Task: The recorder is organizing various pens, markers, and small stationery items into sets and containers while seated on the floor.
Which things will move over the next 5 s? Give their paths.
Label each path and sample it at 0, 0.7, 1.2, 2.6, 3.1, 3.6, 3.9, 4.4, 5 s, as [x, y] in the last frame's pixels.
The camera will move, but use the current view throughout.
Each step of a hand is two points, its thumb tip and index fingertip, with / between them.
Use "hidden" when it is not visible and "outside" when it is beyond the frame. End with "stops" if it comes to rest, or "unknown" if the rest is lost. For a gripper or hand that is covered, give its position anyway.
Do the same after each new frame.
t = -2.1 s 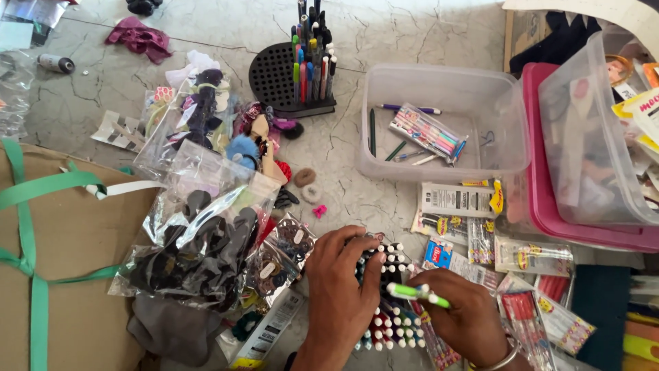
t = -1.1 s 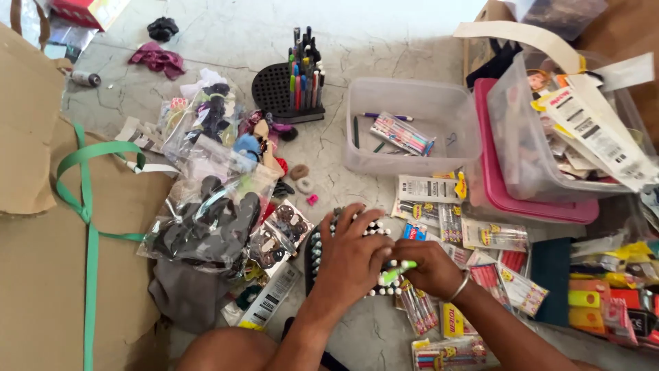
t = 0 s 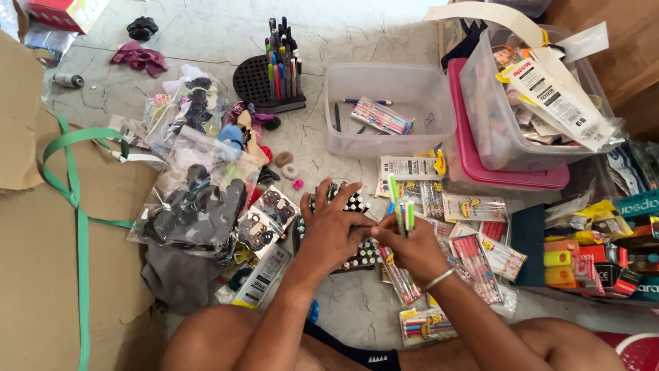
green pens with white tips: [402, 211] [397, 221] [399, 226] [397, 230] [389, 231] [381, 243] [403, 218] [393, 236] [399, 219]
left hand: [373, 232]/[374, 228] [354, 228]/[363, 225] [355, 230]/[364, 226] [360, 220]/[362, 211] [359, 219]/[360, 208] [357, 220]/[360, 209] [358, 220]/[362, 210] [359, 221]/[363, 210] [363, 237]/[367, 233]
right hand: [375, 232]/[381, 234] [376, 236]/[375, 237] [378, 233]/[374, 236] [376, 233]/[377, 228] [369, 238]/[371, 235] [367, 250]/[372, 244] [378, 240]/[381, 244] [375, 243]/[385, 238] [377, 231]/[381, 229]

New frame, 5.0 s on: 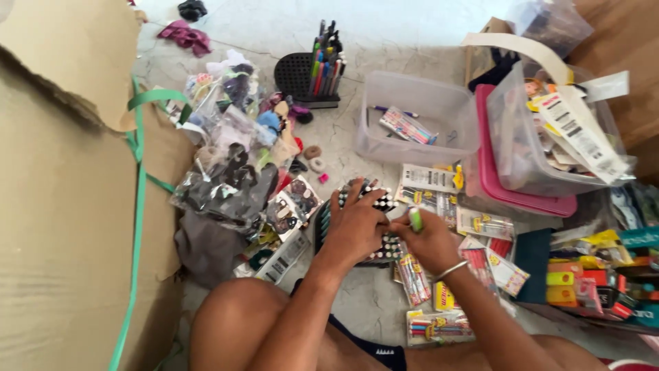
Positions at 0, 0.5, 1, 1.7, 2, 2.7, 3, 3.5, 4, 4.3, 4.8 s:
green pens with white tips: [415, 221] [413, 239] [425, 240] [424, 246] [426, 239] [417, 226] [454, 219] [411, 231] hidden hidden hidden
left hand: [382, 231]/[385, 228] [376, 201]/[380, 186] [369, 186]/[367, 175] [369, 185]/[371, 176] [370, 188]/[371, 178] [372, 191]/[373, 180] [372, 191]/[373, 181] [374, 189]/[373, 178] [390, 208]/[386, 196] [400, 220]/[390, 215] [401, 226]/[392, 221]
right hand: [393, 229]/[397, 228] [402, 240]/[399, 227] [403, 237]/[408, 226] [402, 259]/[406, 258] [401, 243]/[405, 247] [399, 238]/[404, 233] [441, 221]/[435, 215] [409, 232]/[404, 231] [401, 246]/[388, 236] [400, 250]/[388, 240] [407, 244]/[396, 238]

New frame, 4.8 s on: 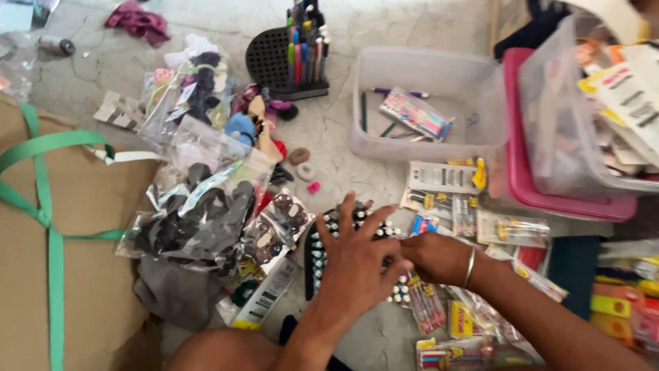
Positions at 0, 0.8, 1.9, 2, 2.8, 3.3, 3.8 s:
Totem pen packet with blue and red pens: [463, 317] [463, 317] [471, 331] [466, 335] [475, 319] [506, 301] [477, 331]
left hand: [406, 266]/[395, 258] [396, 266]/[390, 257] [463, 343]/[450, 321] [478, 360]/[466, 341] [447, 322]/[440, 324] [433, 309]/[435, 303] [414, 281]/[412, 268]
right hand: [417, 268]/[403, 261] [506, 330]/[500, 320] [477, 328]/[483, 315] [475, 340]/[479, 316] [514, 314]/[511, 301] [547, 311]/[552, 297] outside

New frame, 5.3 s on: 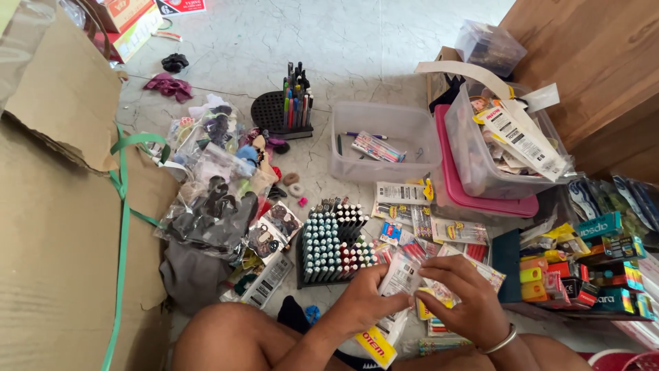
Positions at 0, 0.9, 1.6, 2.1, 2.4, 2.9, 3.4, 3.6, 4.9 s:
Totem pen packet with blue and red pens: [393, 307] [394, 319] [387, 324] [382, 338] [377, 319] [375, 294] [385, 287] [387, 282] [367, 296]
left hand: [411, 301]/[412, 285] [411, 324]/[411, 312] [408, 331]/[400, 320] [401, 355]/[393, 333] [377, 337]/[374, 317] [366, 303]/[367, 292] [371, 294]/[383, 272] [379, 294]/[390, 273] [440, 284]/[425, 268]
right hand: [420, 296]/[424, 272] [446, 279]/[447, 279] [441, 312]/[441, 311] [432, 316]/[436, 312] [425, 304]/[428, 301] [452, 282]/[454, 277] [461, 311]/[469, 278] [474, 273]/[486, 258] [450, 276]/[456, 266]

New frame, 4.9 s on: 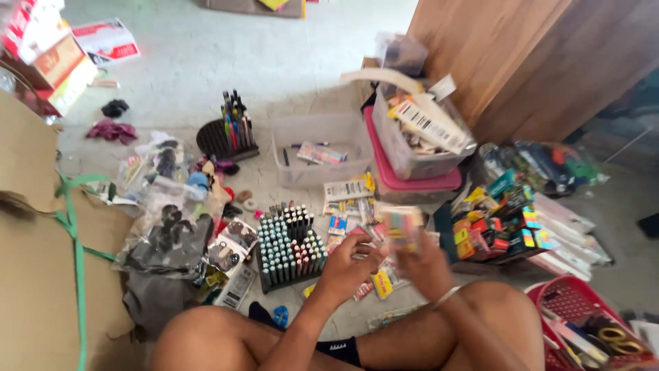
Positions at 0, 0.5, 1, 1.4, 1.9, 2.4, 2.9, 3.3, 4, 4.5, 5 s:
Totem Meow multicolour pen packet: [402, 229] [299, 218] [285, 211] [275, 235] [284, 224] [282, 228] [319, 198] [289, 194] [290, 210] [237, 194] [304, 199]
bunch of coloured pens: hidden hidden hidden hidden hidden hidden hidden hidden hidden [325, 212] [362, 172]
green pen with white tip: hidden hidden hidden hidden hidden hidden hidden hidden hidden [334, 214] [371, 179]
orange pen with white tip: hidden hidden hidden hidden hidden hidden hidden hidden hidden [327, 203] [373, 162]
left hand: [383, 252]/[373, 244] [268, 214]/[274, 206] [272, 201]/[274, 192] [267, 214]/[265, 209] [268, 205]/[272, 202] [271, 207]/[270, 203] [345, 185]/[337, 172] [313, 166]/[313, 162] [232, 158]/[242, 158] [203, 179]/[210, 176] [347, 216]/[327, 198]
right hand: [397, 247]/[402, 239] [342, 234]/[341, 218] [303, 212]/[313, 195] [306, 214]/[311, 202] [341, 204]/[338, 205] [326, 214]/[324, 211] [339, 197]/[320, 199] [346, 196]/[336, 206] [346, 233]/[347, 244] [347, 228]/[331, 218] [369, 192]/[357, 200]

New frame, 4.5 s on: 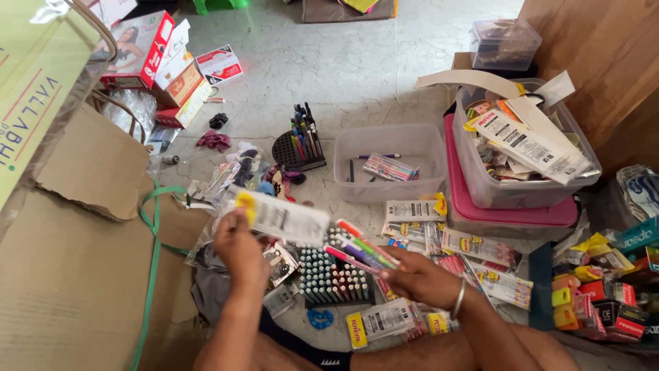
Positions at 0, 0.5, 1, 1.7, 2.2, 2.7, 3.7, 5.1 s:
Totem Meow multicolour pen packet: [283, 217] [349, 226] [417, 235] stops
bunch of coloured pens: [362, 250] [408, 209] [352, 242] [277, 216] [313, 205] [317, 209] [317, 210] [295, 204]
green pen with white tip: [373, 254] [417, 219] [364, 243] [433, 212] [383, 246] [373, 261] hidden hidden
orange pen with white tip: [366, 240] [422, 199] [361, 223] [266, 194] [323, 188] [326, 192] [327, 193] [367, 238]
left hand: [240, 210]/[249, 206] [383, 261]/[365, 235] [370, 243]/[391, 249] [273, 202]/[287, 203] [324, 204]/[330, 222] [327, 206]/[333, 226] [327, 206]/[335, 226] [306, 203]/[322, 210]
right hand: [383, 274]/[370, 256] [413, 236]/[400, 241] [369, 270]/[374, 289] [424, 238]/[421, 233] [379, 248]/[383, 246] [373, 267]/[370, 255] [367, 271]/[357, 260] [380, 227]/[384, 210]

